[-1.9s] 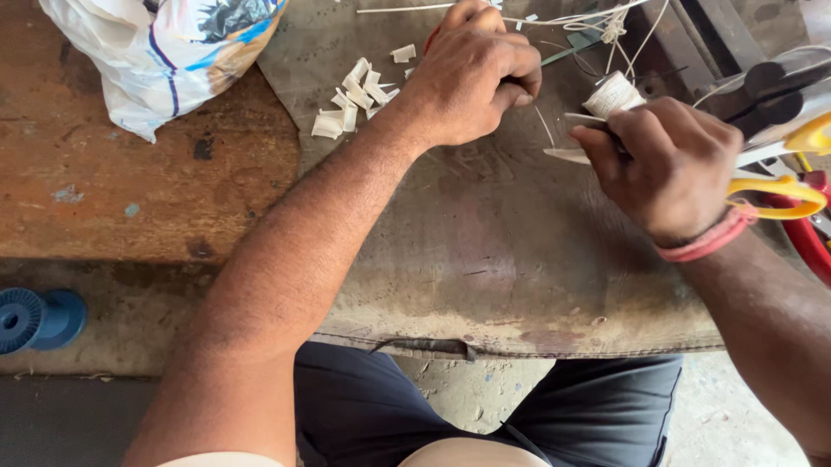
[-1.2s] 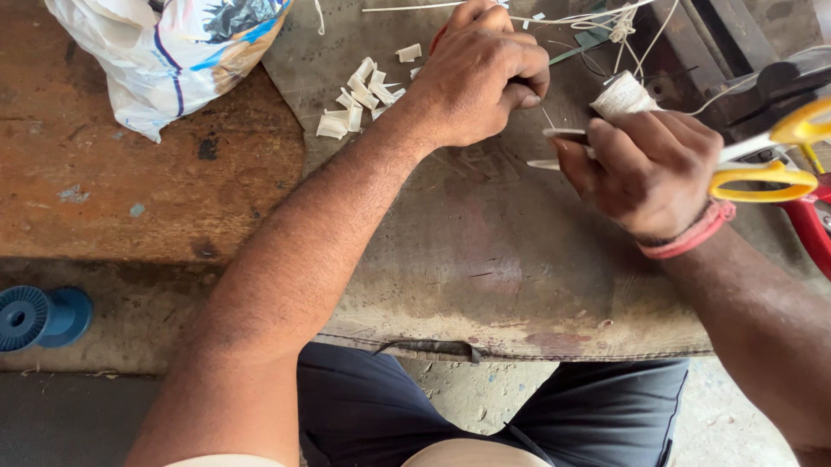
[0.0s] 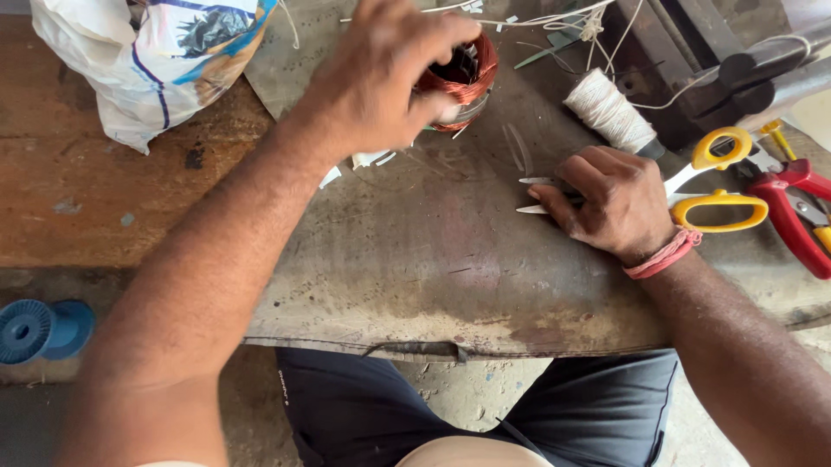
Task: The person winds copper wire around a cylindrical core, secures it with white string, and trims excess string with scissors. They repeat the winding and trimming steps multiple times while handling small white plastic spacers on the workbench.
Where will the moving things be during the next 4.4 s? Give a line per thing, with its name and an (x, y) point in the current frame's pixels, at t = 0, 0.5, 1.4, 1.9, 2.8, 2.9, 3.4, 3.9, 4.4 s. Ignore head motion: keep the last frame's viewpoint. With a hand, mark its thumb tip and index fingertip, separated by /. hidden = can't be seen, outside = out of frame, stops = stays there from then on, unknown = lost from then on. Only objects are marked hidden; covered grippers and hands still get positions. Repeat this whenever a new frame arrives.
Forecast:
copper-wound cylindrical motor core: (454, 75) (459, 69) (460, 64) (461, 60) (455, 48) (457, 52) stops
left hand: (458, 103)/(476, 31) (427, 112)/(522, 44) (457, 129)/outside (429, 69)/outside (447, 108)/(469, 29) (448, 111)/(474, 32) (468, 115)/(465, 118) (491, 139)/(489, 116) (482, 114)/(483, 100)
right hand: (535, 189)/(578, 190) (539, 187)/(583, 192) (537, 188)/(585, 192) (545, 150)/(570, 149) (507, 93)/(488, 53) (520, 75)/(509, 30) (523, 94)/(514, 110) (510, 103)/(501, 108) (531, 110)/(518, 114)

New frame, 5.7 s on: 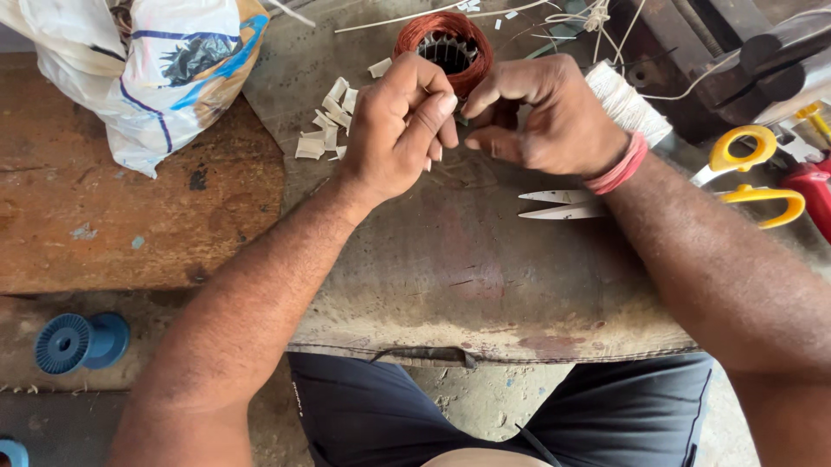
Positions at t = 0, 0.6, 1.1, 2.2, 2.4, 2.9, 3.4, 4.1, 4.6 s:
left hand: (445, 94)/(441, 99) (443, 105)/(435, 110) (482, 142)/(470, 140) (478, 152)/(471, 151) (477, 123)/(469, 128) (443, 93)/(438, 100) (484, 150)/(477, 149) (436, 86)/(432, 94) (486, 136)/(471, 136)
right hand: (477, 142)/(474, 121) (484, 135)/(480, 129) (519, 102)/(505, 91) (505, 123)/(518, 116) (528, 89)/(516, 82) (474, 148)/(472, 138) (520, 117)/(515, 118) (467, 147)/(467, 144) (517, 120)/(502, 116)

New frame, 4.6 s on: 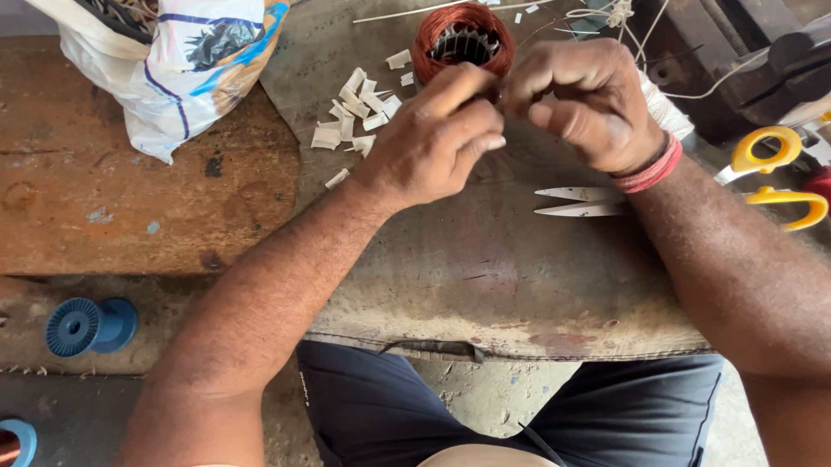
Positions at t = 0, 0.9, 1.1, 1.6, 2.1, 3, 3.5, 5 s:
yellow-handled scissors: (683, 195) (683, 195) (683, 195) (683, 195) (683, 195) (683, 195) (683, 195) (647, 165)
copper-wound cylindrical motor core: (462, 52) (462, 52) (462, 52) (464, 53) (459, 61) (458, 71) (456, 72) (444, 72)
left hand: (504, 131)/(489, 131) (454, 95)/(459, 71) (433, 74)/(448, 13) (459, 98)/(495, 40) (479, 94)/(490, 57) (498, 73)/(496, 66) (496, 63)/(486, 67) (495, 58)/(484, 65)
right hand: (540, 114)/(524, 111) (474, 118)/(474, 105) (465, 125)/(471, 108) (490, 106)/(508, 102) (528, 69)/(535, 73) (534, 61)/(542, 66) (624, 3)/outside (563, 136)/(568, 136)

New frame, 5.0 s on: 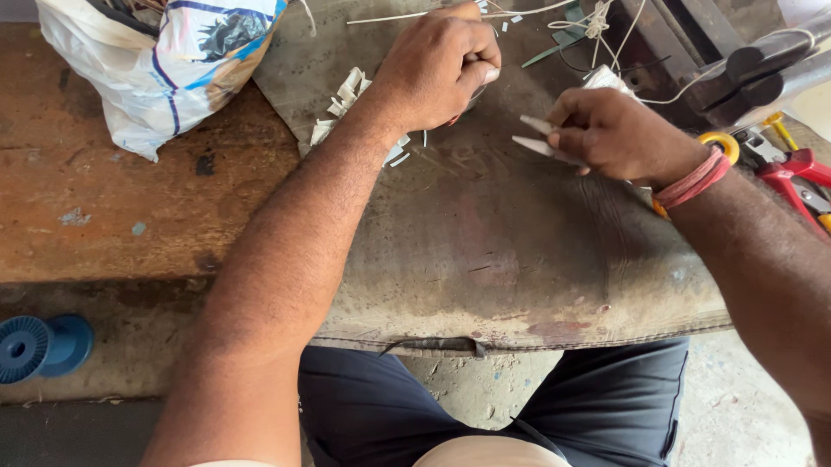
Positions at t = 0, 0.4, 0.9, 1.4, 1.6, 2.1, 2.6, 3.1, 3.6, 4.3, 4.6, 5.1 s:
yellow-handled scissors: (630, 162) (615, 126) (629, 115) (718, 105) (667, 118) (629, 96) (626, 92) (699, 107) (642, 55) (694, 83) (685, 96) (632, 100)
copper-wound cylindrical motor core: (449, 75) (449, 76) (449, 76) (451, 73) (453, 73) (447, 74) (445, 57) stops
right hand: (550, 139)/(553, 140) (523, 86)/(547, 76) (505, 79)/(543, 87) (612, 53)/(630, 59) (544, 83)/(581, 79) (500, 80)/(545, 85) (505, 81)/(539, 82) (568, 89)/(603, 83) (516, 78)/(555, 73) (561, 120)/(587, 94) (566, 73)/(604, 73) (505, 81)/(545, 87)

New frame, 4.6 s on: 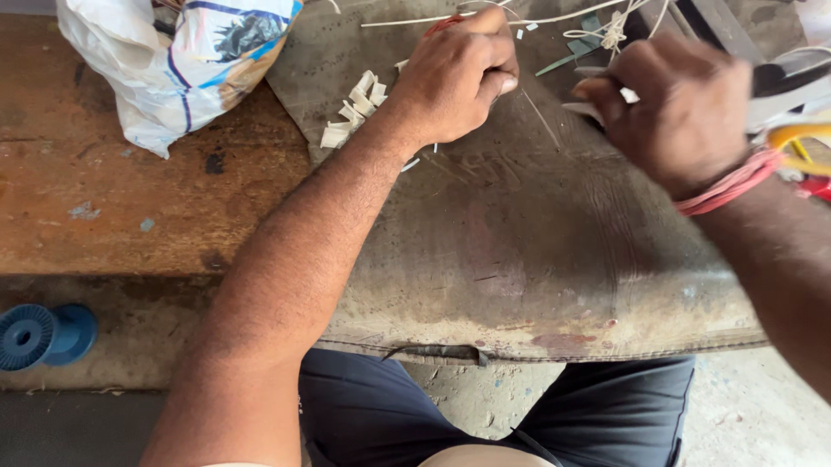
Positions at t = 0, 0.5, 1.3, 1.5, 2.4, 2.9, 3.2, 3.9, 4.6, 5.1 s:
yellow-handled scissors: (708, 114) (653, 116) (697, 128) (661, 109) (674, 193) (662, 193) (662, 193) (662, 193) (660, 196) (695, 150)
right hand: (585, 85)/(624, 87) (523, 90)/(563, 99) (558, 93)/(600, 97) (532, 89)/(569, 96) (542, 187)/(576, 184) (519, 97)/(531, 85) (554, 55)/(539, 84) (523, 85)/(542, 94) (563, 208)/(561, 188) (624, 101)/(631, 99)

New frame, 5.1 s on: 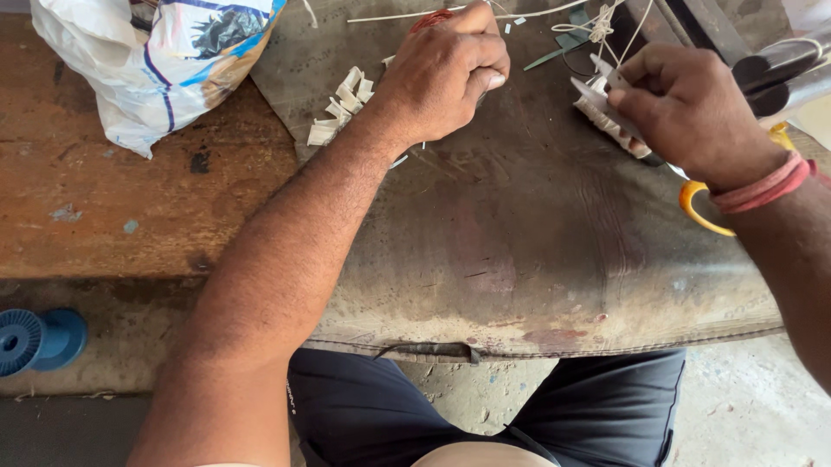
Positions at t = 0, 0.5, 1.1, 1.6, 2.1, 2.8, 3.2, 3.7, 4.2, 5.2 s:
yellow-handled scissors: (682, 145) (673, 131) (648, 61) (634, 54) (691, 126) (641, 75) (686, 148) (635, 137) (632, 143) (688, 141)
right hand: (611, 97)/(618, 95) (578, 92)/(592, 79) (526, 99)/(547, 64) (527, 83)/(545, 82) (557, 157)/(589, 123) (512, 97)/(555, 91) (553, 173)/(591, 139) (519, 108)/(558, 117) (525, 102)/(566, 110) (580, 109)/(613, 107)

